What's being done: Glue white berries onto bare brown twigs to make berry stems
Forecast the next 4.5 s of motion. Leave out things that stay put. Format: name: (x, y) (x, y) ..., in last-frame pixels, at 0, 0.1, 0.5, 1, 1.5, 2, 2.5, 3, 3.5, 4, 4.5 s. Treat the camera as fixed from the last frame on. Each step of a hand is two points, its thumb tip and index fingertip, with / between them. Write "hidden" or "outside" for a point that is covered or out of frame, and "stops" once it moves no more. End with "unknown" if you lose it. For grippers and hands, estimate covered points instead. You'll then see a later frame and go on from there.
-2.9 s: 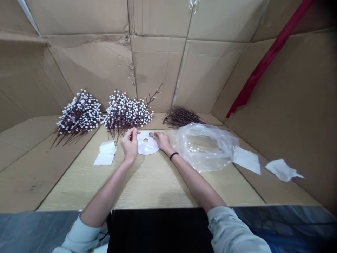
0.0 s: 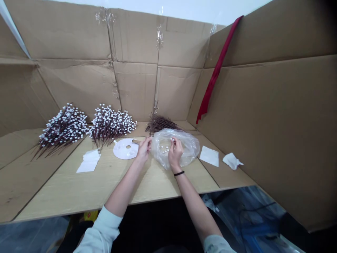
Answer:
brown branched twig: (152, 122) (153, 123) (154, 129) (156, 131) (156, 131) (158, 133) (158, 132) (159, 131) (162, 135) stops
white berry: (171, 139) (171, 140) (162, 140) (162, 141) (161, 142) (162, 141) (169, 140) (165, 140) (163, 140) stops
left hand: (153, 138)/(150, 141) (154, 139)/(151, 142) (155, 141)/(153, 143) (156, 142)/(155, 144) (157, 142)/(156, 144) (158, 141)/(157, 142) (157, 140)/(155, 139) (156, 140)/(156, 139) (158, 142)/(160, 141) stops
right hand: (173, 141)/(171, 138) (170, 140)/(169, 138) (161, 140)/(160, 139) (160, 141)/(160, 140) (160, 143)/(159, 141) (161, 142)/(160, 141) (168, 141)/(167, 137) (166, 141)/(165, 139) (165, 141)/(164, 139) stops

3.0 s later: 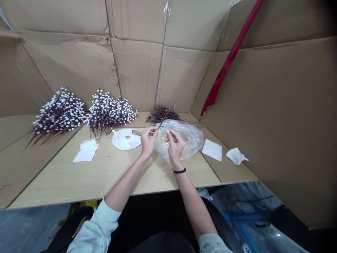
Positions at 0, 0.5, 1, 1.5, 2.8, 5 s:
brown branched twig: (162, 122) (165, 126) (165, 126) (164, 128) (164, 128) (155, 122)
right hand: (169, 133)/(168, 130) (168, 133)/(166, 130) (167, 134)/(164, 131) (167, 135)/(164, 132) (166, 135)/(164, 133) (167, 143)/(163, 142)

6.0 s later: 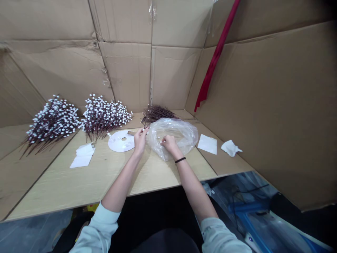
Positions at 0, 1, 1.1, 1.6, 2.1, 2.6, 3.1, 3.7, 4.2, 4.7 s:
brown branched twig: (146, 122) (149, 123) (149, 123) (151, 125) stops
white berry: (145, 129) (146, 131) (146, 131) (148, 132) (150, 133) stops
left hand: (149, 129)/(148, 132) (150, 129)/(151, 132) (150, 130)/(151, 132) (152, 131)/(153, 131) (155, 132)/(156, 134) stops
right hand: (162, 143)/(162, 142) (161, 133)/(160, 131) (160, 133)/(158, 130) stops

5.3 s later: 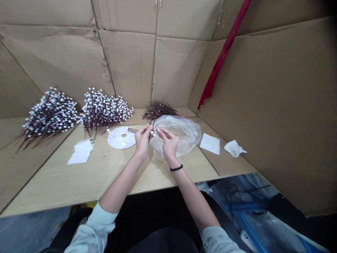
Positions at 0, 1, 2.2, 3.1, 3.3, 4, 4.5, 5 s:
brown branched twig: (154, 124) (167, 131) (167, 131) (165, 132) (165, 132) (164, 132) (167, 133) (168, 133)
white berry: (152, 132) (160, 142) (157, 142) (156, 143) (156, 144) hidden hidden hidden
white berry: (158, 129) (166, 128) stops
left hand: (153, 126)/(152, 126) (164, 133)/(166, 134) (162, 133)/(163, 134) (161, 134)/(162, 134) (161, 134)/(162, 133) (162, 133)/(164, 134) (164, 134)/(166, 134) (165, 134)/(166, 137)
right hand: (159, 131)/(159, 128) (166, 131)/(167, 128) (164, 132)/(164, 129) (164, 131)/(163, 130) (163, 132)/(162, 130) (164, 131)/(164, 128) (166, 132)/(165, 128) (163, 135)/(163, 128)

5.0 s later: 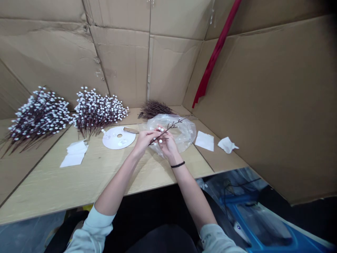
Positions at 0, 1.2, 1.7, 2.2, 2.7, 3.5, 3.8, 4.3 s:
brown branched twig: (164, 132) (163, 132) (162, 132) (154, 129) (155, 129) (147, 137) (148, 138) (145, 142)
white berry: hidden (153, 144) (153, 144) hidden hidden hidden hidden (143, 141)
white berry: (161, 141) (157, 141) (158, 140) (155, 135) hidden hidden hidden (147, 144)
white berry: (160, 129) (159, 130) (159, 130) (156, 127) (153, 124) (144, 126) (144, 127) hidden
left hand: (161, 133)/(162, 135) (161, 134)/(162, 136) (161, 133)/(161, 135) (153, 128)/(155, 131) (156, 128)/(155, 123) (149, 127)/(146, 124) (149, 129)/(146, 126) (148, 133)/(146, 129)
right hand: (159, 134)/(159, 127) (159, 133)/(159, 129) (159, 133)/(159, 128) (166, 129)/(163, 127) (161, 139)/(158, 142) (167, 130)/(165, 128) (162, 135)/(156, 132) (160, 135)/(157, 137)

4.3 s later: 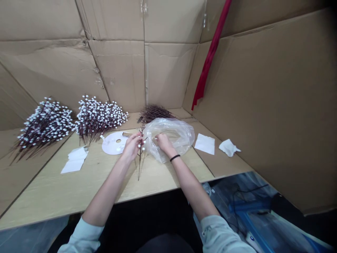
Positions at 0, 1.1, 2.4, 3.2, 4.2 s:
brown branched twig: (141, 147) (139, 149) (135, 150) (137, 149) (137, 153)
white berry: hidden (156, 131) (143, 136) (144, 135) (142, 139)
right hand: (159, 139)/(156, 141) (157, 133)/(156, 131) (145, 138)/(141, 136) stops

